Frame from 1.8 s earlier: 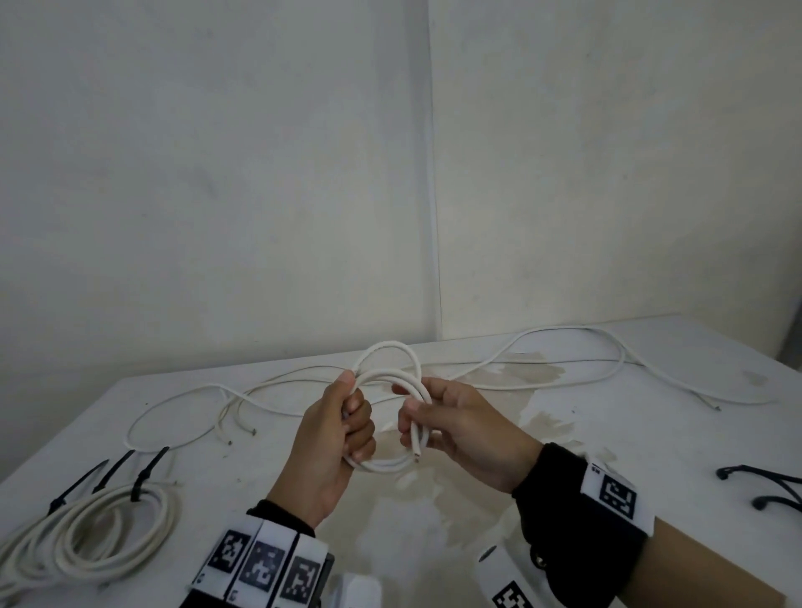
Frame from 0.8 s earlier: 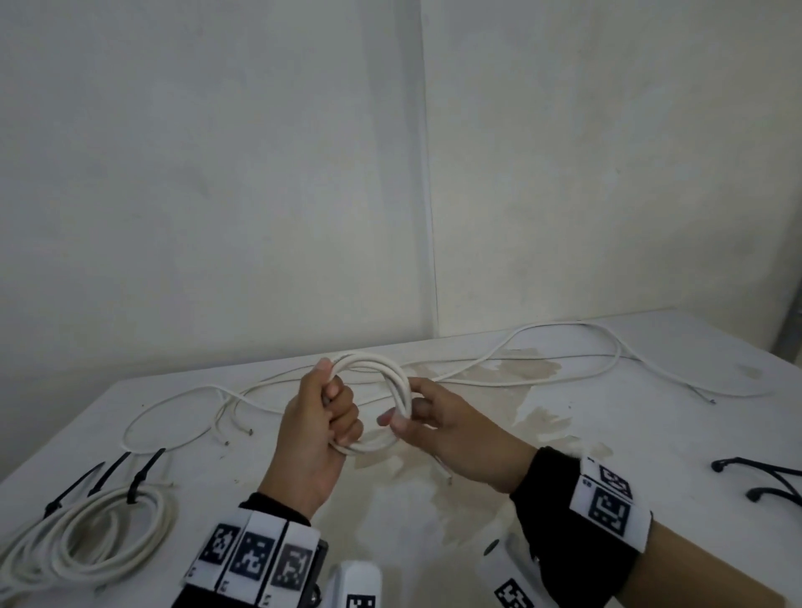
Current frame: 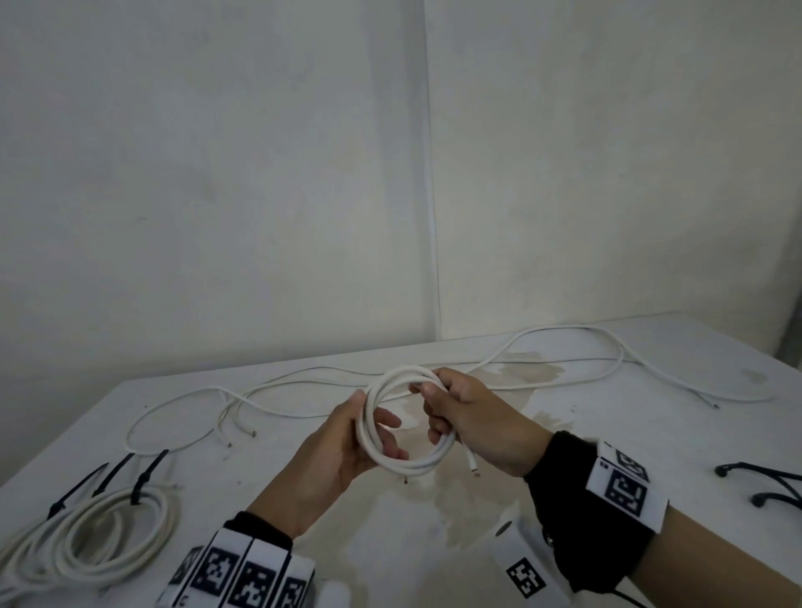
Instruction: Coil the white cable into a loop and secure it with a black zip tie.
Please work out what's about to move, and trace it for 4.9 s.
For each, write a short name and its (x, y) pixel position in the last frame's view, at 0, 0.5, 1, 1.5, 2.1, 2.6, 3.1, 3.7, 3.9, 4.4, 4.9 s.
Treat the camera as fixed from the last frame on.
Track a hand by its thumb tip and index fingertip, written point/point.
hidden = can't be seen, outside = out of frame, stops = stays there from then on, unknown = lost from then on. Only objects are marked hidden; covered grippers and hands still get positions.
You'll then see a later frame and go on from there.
white cable: (406, 420) (417, 418) (426, 427) (428, 423) (424, 414) (434, 442) (455, 454) (465, 437) (472, 438) (503, 437) (556, 443)
left hand: (357, 392)/(399, 426) (374, 379)/(400, 436) (401, 379)/(401, 419) (396, 370)/(396, 410) (379, 394)/(406, 430) (408, 376)/(399, 426) (436, 382)/(450, 432) (438, 385)/(445, 424) (439, 388)/(461, 426) (481, 378)/(476, 416) (527, 388)/(535, 419)
right hand: (415, 380)/(406, 392) (419, 377)/(414, 393) (421, 383)/(421, 399) (420, 374)/(396, 371) (432, 372)/(424, 388) (431, 381)/(413, 383) (444, 383)/(438, 402) (462, 367)/(463, 389) (464, 369)/(474, 394) (509, 361)/(481, 384) (556, 371)/(566, 399)

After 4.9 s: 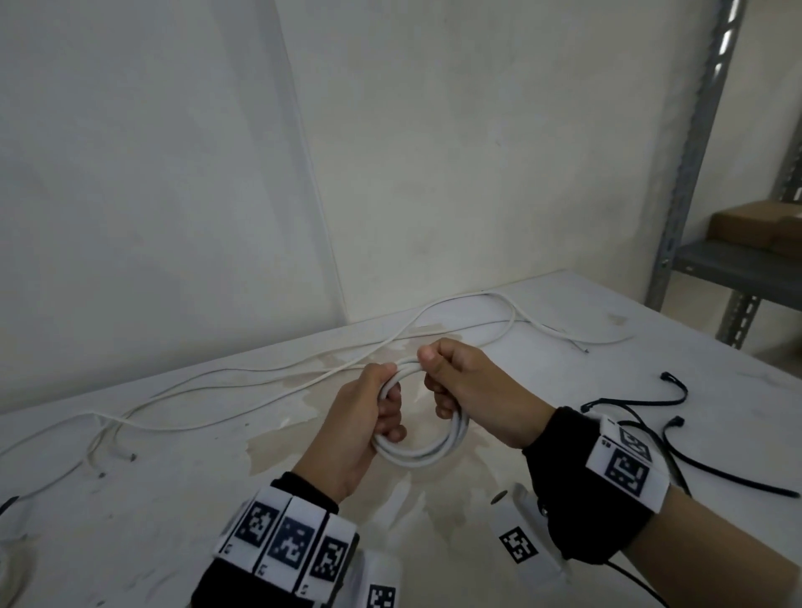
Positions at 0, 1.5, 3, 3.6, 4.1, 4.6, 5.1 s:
white cable: (419, 415) (490, 405) (336, 410) (278, 437) (271, 427) (288, 440) (296, 439)
black zip tie: (664, 401) (646, 398) (331, 387) (259, 414) (241, 408) (250, 392) (255, 397)
left hand: (393, 364)/(396, 395) (465, 361)/(465, 389) (306, 365)/(310, 400) (262, 391)/(272, 425) (248, 382)/(272, 386) (250, 383)/(290, 378) (251, 381)/(294, 374)
right hand: (416, 344)/(424, 371) (658, 383)/(663, 382) (370, 393)/(366, 394) (284, 404)/(302, 388) (284, 429)/(246, 428) (277, 391)/(283, 419) (285, 405)/(292, 430)

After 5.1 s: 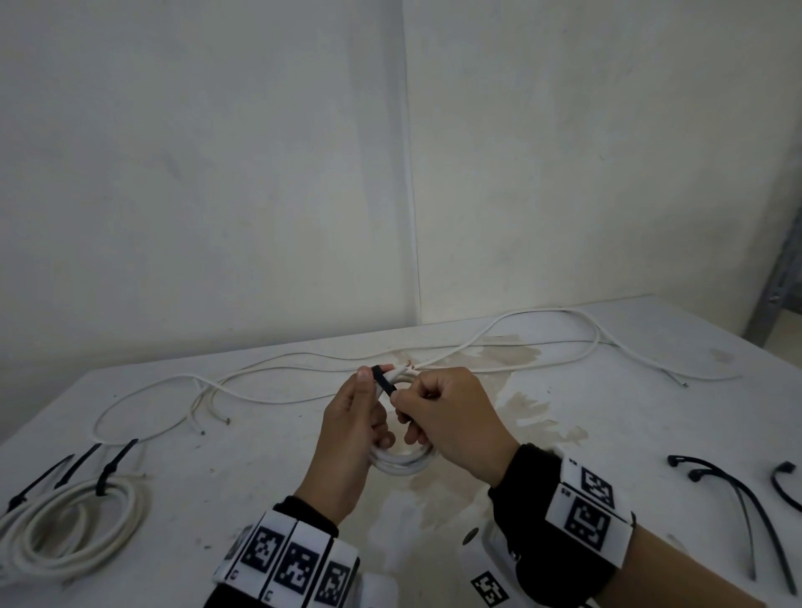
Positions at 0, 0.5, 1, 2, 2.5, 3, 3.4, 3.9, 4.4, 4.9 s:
white cable: (401, 429) (403, 426) (401, 430) (423, 453) (426, 454) (431, 461) (412, 448) (385, 440) (386, 421) (347, 435)
black zip tie: (385, 382) (386, 380) (383, 360) (414, 370) (416, 356) (421, 356) (410, 344) (368, 344) (381, 331) (372, 351)
left hand: (364, 367)/(401, 366) (365, 364)/(405, 367) (382, 362)/(415, 367) (407, 392)/(425, 396) (417, 390)/(422, 408) (420, 386)/(418, 419) (408, 380)/(407, 407) (371, 368)/(370, 399) (343, 380)/(377, 394) (309, 396)/(322, 431)
right hand: (395, 395)/(404, 419) (395, 392)/(407, 415) (388, 372)/(392, 400) (405, 327)/(406, 342) (402, 351)/(419, 375) (406, 349)/(427, 371) (397, 338)/(410, 361) (393, 365)/(377, 404) (406, 355)/(386, 384) (374, 380)/(366, 416)

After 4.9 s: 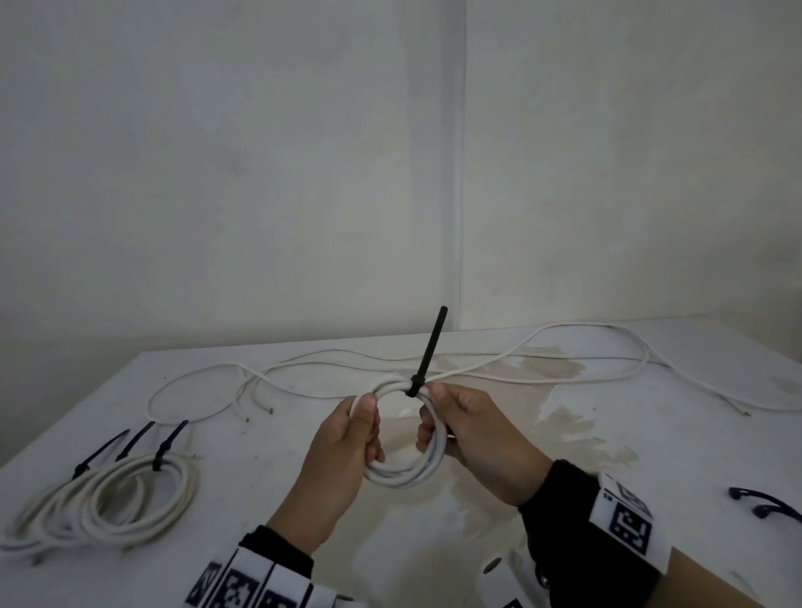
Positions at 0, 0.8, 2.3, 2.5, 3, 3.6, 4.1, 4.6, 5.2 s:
white cable: (401, 434) (230, 465) (193, 490) stops
black zip tie: (429, 352) (254, 386) (244, 434) stops
white cable: (508, 353) (508, 353) (508, 353) (508, 353) (353, 368) (414, 335) (398, 340) (409, 318) (422, 299)
left hand: (365, 391)/(377, 428) (198, 439)/(207, 460) (225, 372)/(227, 375) (250, 367)/(252, 369) (310, 364)/(294, 325) (282, 341)/(283, 345) (318, 356)/(312, 352) (297, 319)/(291, 339) (265, 332)/(269, 346)
right hand: (429, 382)/(422, 417) (252, 410)/(248, 394) (326, 395)/(336, 379) (323, 403)/(330, 381) (318, 342)/(310, 336) (439, 299)/(434, 309) (422, 356)/(408, 342) (419, 286)/(414, 289) (469, 262)/(468, 268)

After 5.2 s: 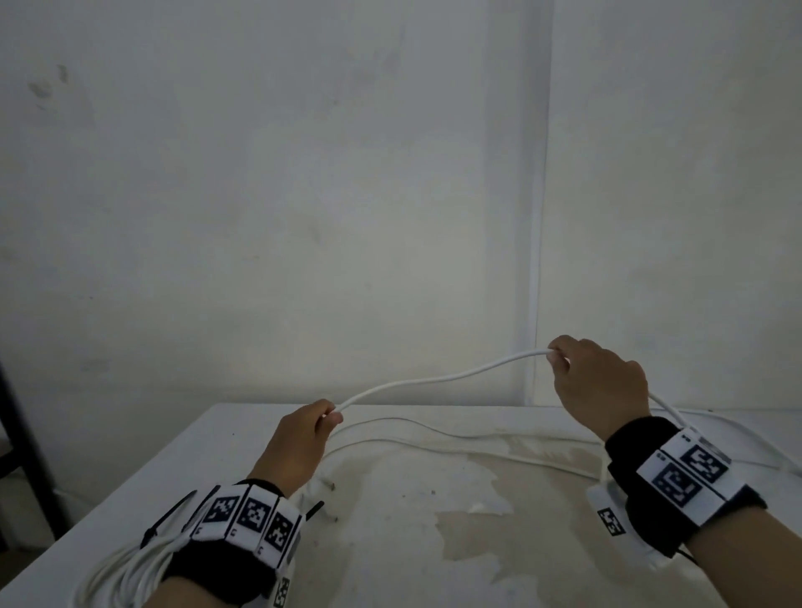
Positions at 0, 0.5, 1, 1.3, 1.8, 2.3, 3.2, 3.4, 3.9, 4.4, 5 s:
white cable: (489, 366) (456, 389) (485, 381) (453, 408) (454, 497) (458, 498) (492, 449) (500, 443) (504, 435) (505, 436) (496, 430)
left hand: (334, 405)/(337, 421) (332, 392)/(338, 401) (304, 401)/(303, 421) (340, 400)/(357, 420) (389, 413)/(403, 427) (447, 432)/(452, 479) (466, 413)/(476, 426) (482, 409)/(490, 425) (484, 404)/(492, 413) (483, 404)/(489, 410) (481, 402)/(478, 406)
right hand: (555, 344)/(551, 348) (509, 409)/(507, 369) (581, 377)/(567, 371) (532, 434)/(519, 406) (477, 495)/(489, 504) (478, 421)/(471, 437) (519, 399)/(512, 428) (530, 395)/(518, 413) (536, 396)/(527, 408) (532, 397)/(523, 409) (530, 398)/(519, 408)

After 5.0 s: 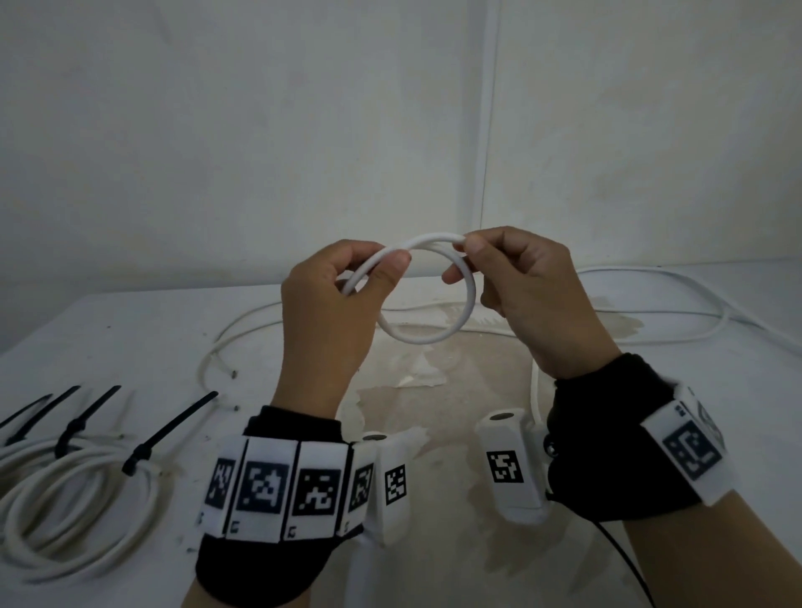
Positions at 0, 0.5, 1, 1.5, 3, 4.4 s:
white cable: (425, 288) (433, 287) (460, 283) (441, 287) (440, 271) (384, 244)
left hand: (401, 245)/(396, 252) (407, 239)/(388, 257) (384, 271)/(409, 268) (445, 266)/(406, 259) (380, 261)/(412, 282) (297, 196)/(330, 233)
right hand: (469, 238)/(452, 251) (461, 231)/(450, 244) (488, 231)/(481, 246) (473, 236)/(468, 254) (488, 234)/(484, 244) (530, 266)/(543, 260)

